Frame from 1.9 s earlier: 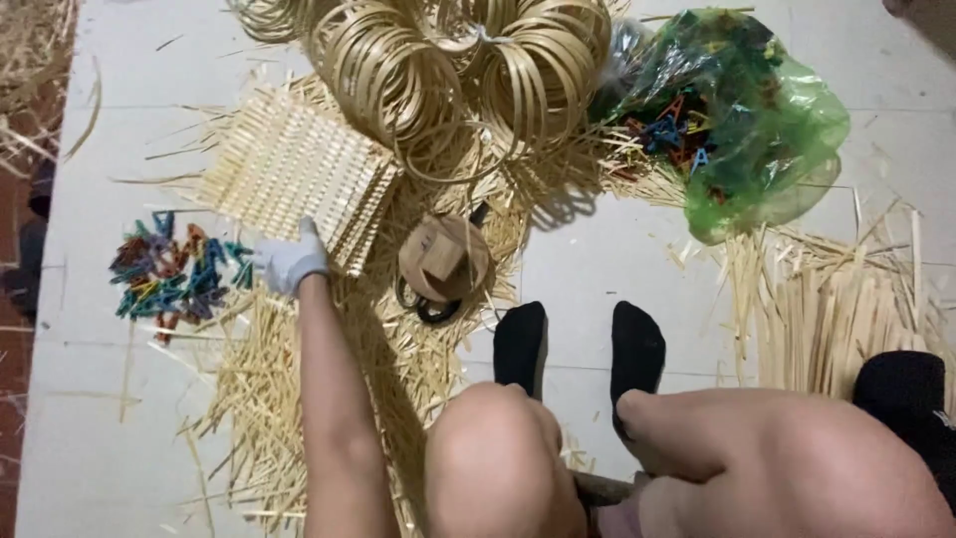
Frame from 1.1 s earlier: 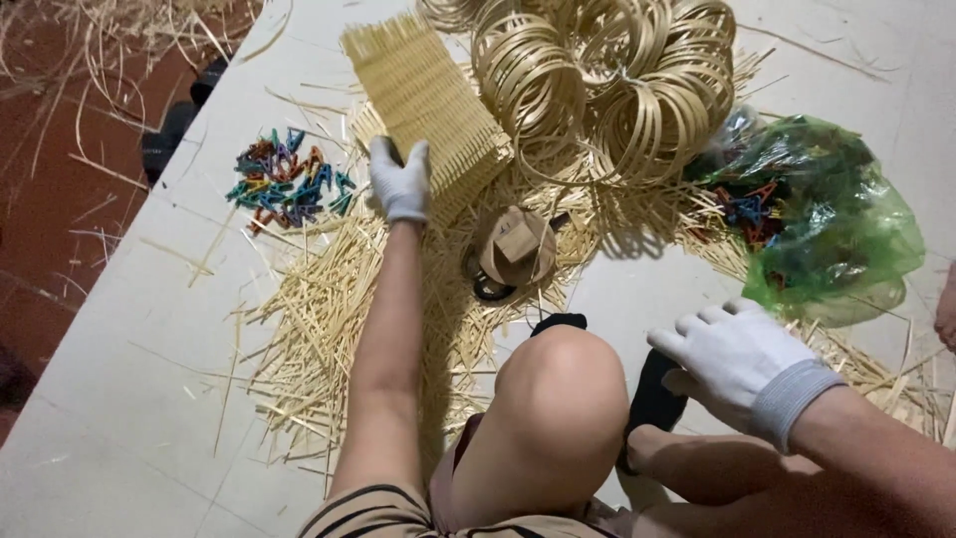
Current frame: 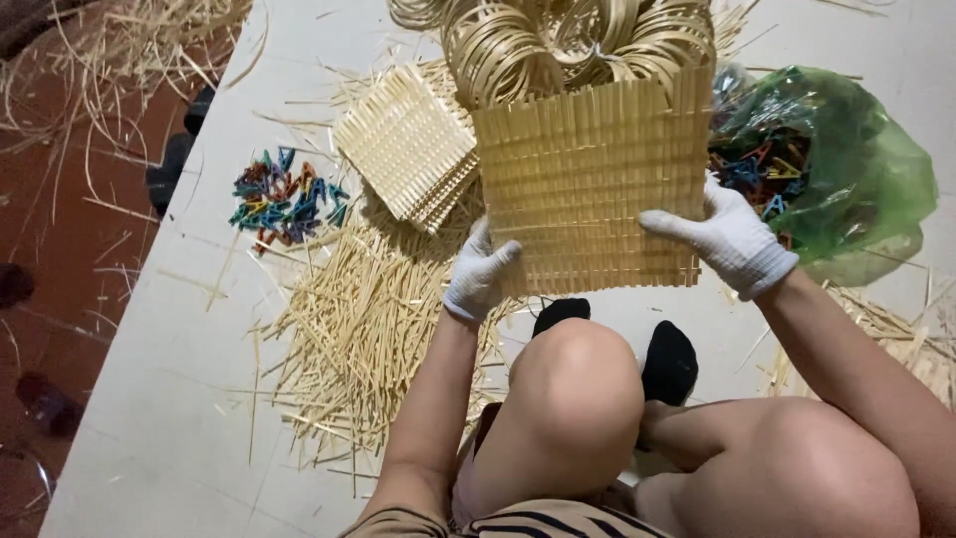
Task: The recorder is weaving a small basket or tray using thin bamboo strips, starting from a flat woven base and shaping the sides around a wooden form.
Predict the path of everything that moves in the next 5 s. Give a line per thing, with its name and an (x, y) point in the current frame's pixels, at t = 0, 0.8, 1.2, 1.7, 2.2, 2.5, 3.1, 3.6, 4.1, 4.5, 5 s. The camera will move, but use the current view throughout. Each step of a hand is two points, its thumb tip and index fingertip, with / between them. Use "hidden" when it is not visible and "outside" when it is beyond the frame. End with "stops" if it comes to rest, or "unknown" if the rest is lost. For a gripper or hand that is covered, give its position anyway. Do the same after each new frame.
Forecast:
woven bamboo mat: (593, 187) (668, 219) (642, 223) (612, 305) (603, 308) (602, 310) (602, 307) (615, 308) (662, 278) (677, 278) (655, 273)
woven bamboo mat: (494, 222) (417, 160) (447, 126) stops
round wooden form with block handle: (512, 218) (512, 218) (507, 262) (514, 223) (616, 311) (615, 313) (612, 312) (613, 322) (648, 313) (665, 310) (643, 304)
left hand: (512, 241)/(514, 200) (384, 170)/(361, 179) (534, 207)/(523, 183) (542, 209)/(527, 211) (627, 313)/(641, 267) (625, 316)/(639, 269) (624, 314)/(635, 266) (629, 302)/(628, 257) (614, 206)/(614, 209) (553, 176)/(552, 184) (597, 197)/(595, 204)
right hand: (647, 221)/(649, 191) (707, 261)/(707, 258) (690, 260)/(688, 247) (651, 322)/(655, 327) (654, 323)/(644, 325) (652, 325)/(642, 325) (652, 320)/(642, 322) (645, 308)/(635, 314) (693, 292)/(680, 287) (713, 285)/(695, 281) (692, 280)/(677, 277)

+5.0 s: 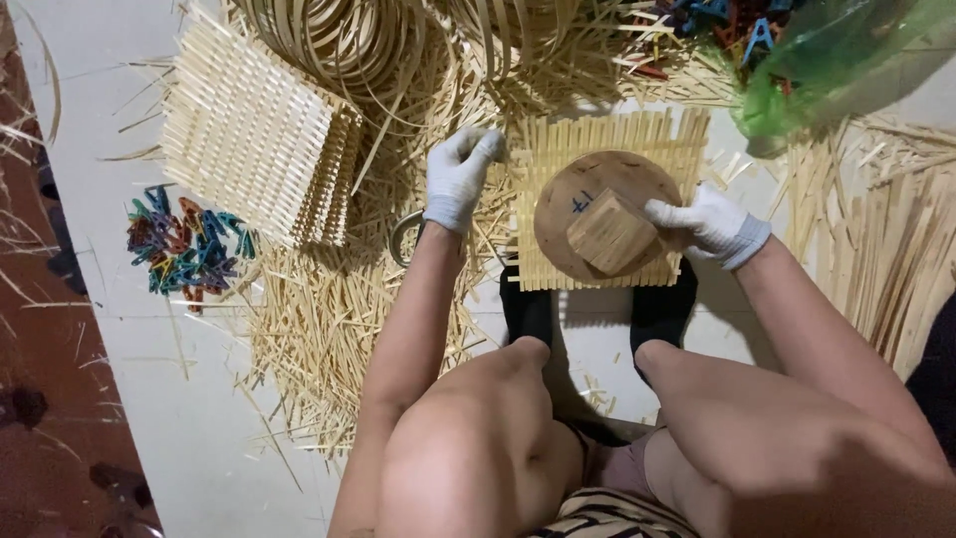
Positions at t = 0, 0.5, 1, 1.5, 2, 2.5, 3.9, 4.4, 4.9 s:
woven bamboo mat: (606, 200) (637, 194) (614, 209) (633, 193) (599, 197) (604, 212) (605, 206) (607, 203) (605, 186)
round wooden form with block handle: (609, 215) (634, 207) (618, 222) (631, 206) hidden hidden hidden hidden hidden
left hand: (500, 132)/(503, 139) (390, 99)/(401, 111) (523, 142)/(517, 146) (440, 148)/(436, 146) (363, 305)/(346, 291) (378, 266)/(369, 248) (589, 184)/(577, 135) (577, 196)/(576, 152) (566, 254)/(594, 184)
right hand: (652, 207)/(638, 190) (676, 197)/(658, 192) (659, 211)/(639, 184) (677, 199)/(658, 181) (634, 214)/(581, 199) (646, 232)/(604, 237) (617, 211)/(633, 135) (620, 211)/(638, 143) (628, 256)/(628, 183)

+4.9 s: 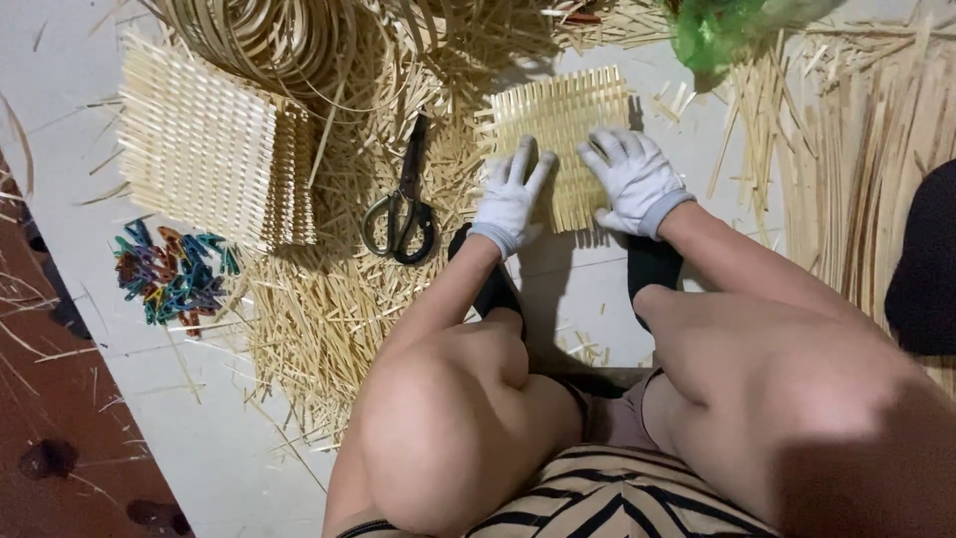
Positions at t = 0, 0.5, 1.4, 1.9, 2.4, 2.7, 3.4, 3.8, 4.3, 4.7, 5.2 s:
woven bamboo mat: (565, 152) (566, 156) (568, 159) (567, 167) (568, 174) (573, 167) (567, 185) (567, 177) (565, 170) (560, 159) (560, 159)
bamboo hoop: hidden hidden hidden hidden (357, 44) (357, 44) (357, 44) (357, 44) (417, 51) (559, 162) (544, 158)
left hand: (539, 227)/(553, 153) (527, 217)/(554, 158) (575, 237)/(569, 169) (573, 232)/(573, 177) (575, 235)/(574, 171) (542, 200)/(556, 158) (530, 195)/(503, 182) (452, 124)/(432, 96) (381, 150)/(394, 149) (479, 168)/(488, 167) (488, 161)/(462, 117)
right hand: (599, 218)/(585, 146) (599, 215)/(583, 149) (575, 239)/(583, 157) (562, 182)/(570, 127) (537, 143)/(552, 88) (594, 166)/(621, 138) (604, 185)/(629, 164) (600, 195)/(563, 174) (594, 185)/(561, 167) (624, 99)/(613, 95) (604, 147)/(602, 140)

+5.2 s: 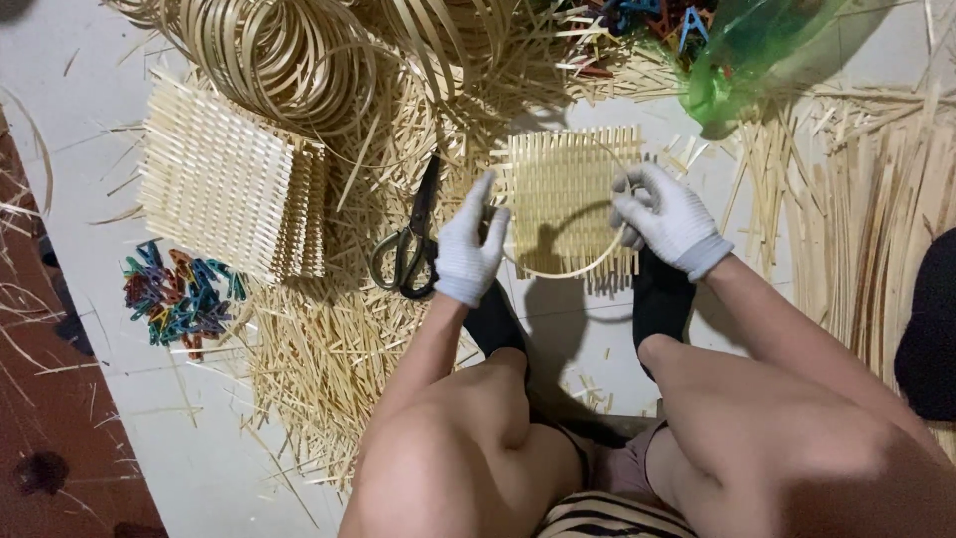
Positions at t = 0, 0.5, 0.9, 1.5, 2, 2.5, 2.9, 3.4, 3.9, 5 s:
woven bamboo mat: (572, 203) (572, 203) (572, 203) (580, 216) (578, 248) (571, 254) (569, 263) (570, 252) stops
bamboo hoop: (560, 208) (573, 203) (576, 205) (579, 212) (579, 248) (572, 252) (576, 257) (574, 250) stops
left hand: (505, 208)/(482, 166) (521, 207)/(512, 184) (523, 205)/(519, 186) (525, 211)/(521, 179) (528, 246)/(526, 216) (527, 259)/(523, 229) (529, 244)/(526, 224) (543, 211)/(556, 197) (561, 211)/(580, 189) (559, 201)/(564, 194)
right hand: (618, 199)/(616, 191) (625, 188)/(632, 168) (624, 193)/(632, 171) (623, 198)/(631, 175) (629, 232)/(631, 209) (626, 242)/(627, 221) (609, 227)/(611, 212) (591, 206)/(586, 196) (596, 205)/(594, 197) (578, 192)/(582, 198)

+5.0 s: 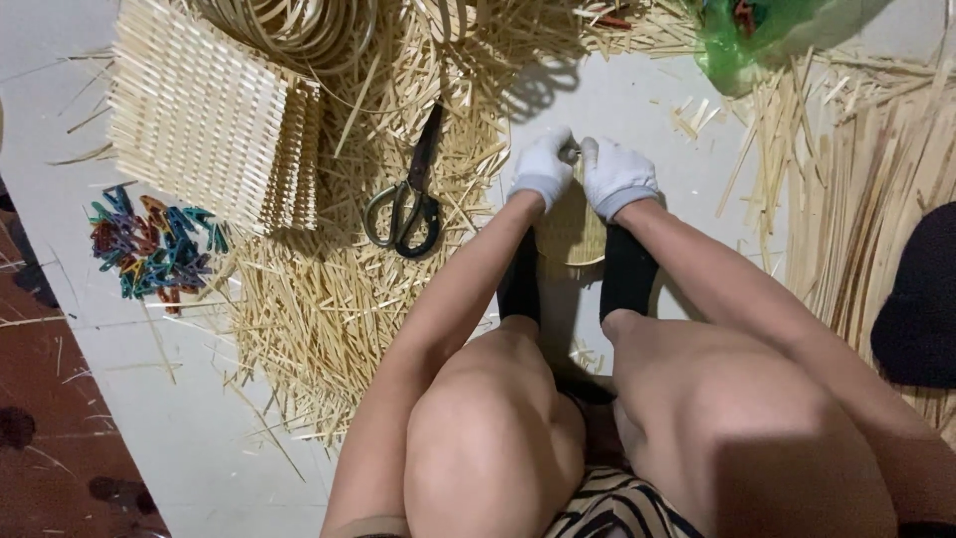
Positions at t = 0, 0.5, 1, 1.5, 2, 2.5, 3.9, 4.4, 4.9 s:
woven bamboo mat: (572, 214) (570, 215) (575, 215) (579, 221) (592, 201) (603, 229) (592, 230) (615, 165) (614, 142)
bamboo hoop: (574, 209) (571, 212) (576, 212) (579, 218) (594, 201) (603, 231) (595, 227) (615, 165) (612, 157)
left hand: (563, 158)/(569, 151) (538, 178)/(540, 161) (533, 175)/(531, 163) (573, 269)/(567, 280) (557, 170)/(552, 173) (582, 181)/(568, 167) (546, 197)/(543, 197) (556, 172)/(546, 145) (584, 169)/(586, 132)
right hand: (586, 147)/(588, 155) (556, 150)/(560, 137) (549, 155)/(565, 157) (505, 202)/(535, 206) (639, 147)/(639, 172) (608, 176)/(601, 163) (584, 167)/(590, 177) (644, 113)/(641, 133) (626, 157)/(634, 125)

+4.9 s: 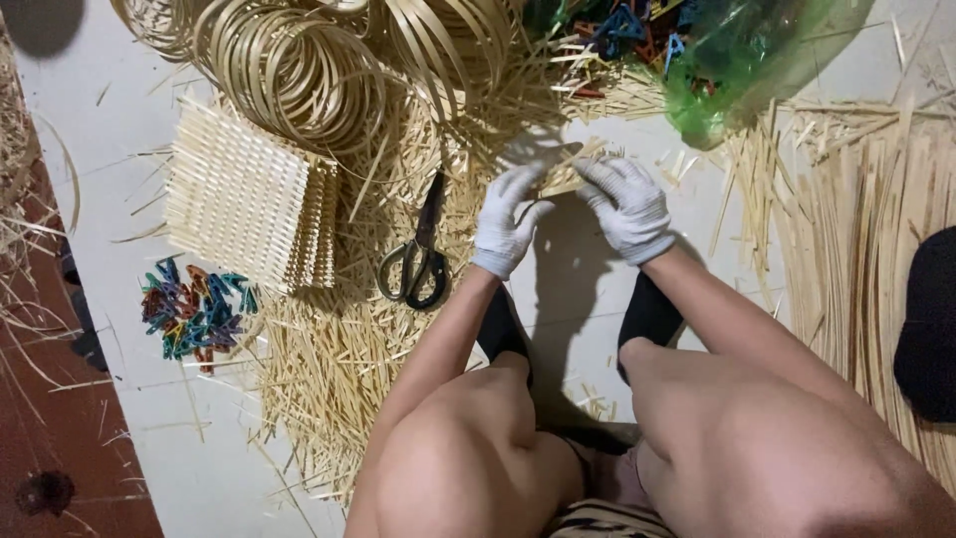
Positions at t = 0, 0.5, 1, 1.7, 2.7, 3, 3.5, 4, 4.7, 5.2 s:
woven bamboo mat: (571, 175) (574, 176) (589, 200) (582, 185) (588, 215) (589, 166) (608, 138) (590, 178) (570, 201) (562, 211)
round wooden form with block handle: (556, 155) (562, 154) (560, 186) (577, 189) (585, 217) (593, 161) (619, 130) (589, 157) (570, 178) (557, 194)
bamboo hoop: (571, 188) (574, 182) (590, 212) (582, 189) (588, 220) (590, 170) (608, 144) (593, 187) (580, 204) (570, 218)
black scissors: (420, 247) (420, 247) (420, 247) (420, 247) (420, 247) (420, 247) (425, 238) (462, 260) (530, 189) (439, 226)
left hand: (549, 201)/(544, 169) (552, 191)/(554, 178) (564, 230)/(560, 227) (519, 282)/(522, 267) (520, 287)/(522, 272) (469, 274)/(465, 260) (427, 275)/(405, 259) (469, 279)/(461, 278) (543, 221)/(529, 205) (445, 229)/(464, 231)
right hand: (583, 187)/(584, 159) (584, 180)/(580, 169) (588, 228)/(604, 168) (555, 202)/(568, 140) (579, 237)/(570, 181) (613, 189)/(580, 158) (621, 190)/(622, 180) (612, 197)/(611, 155) (575, 226)/(577, 186) (560, 224)/(572, 161)

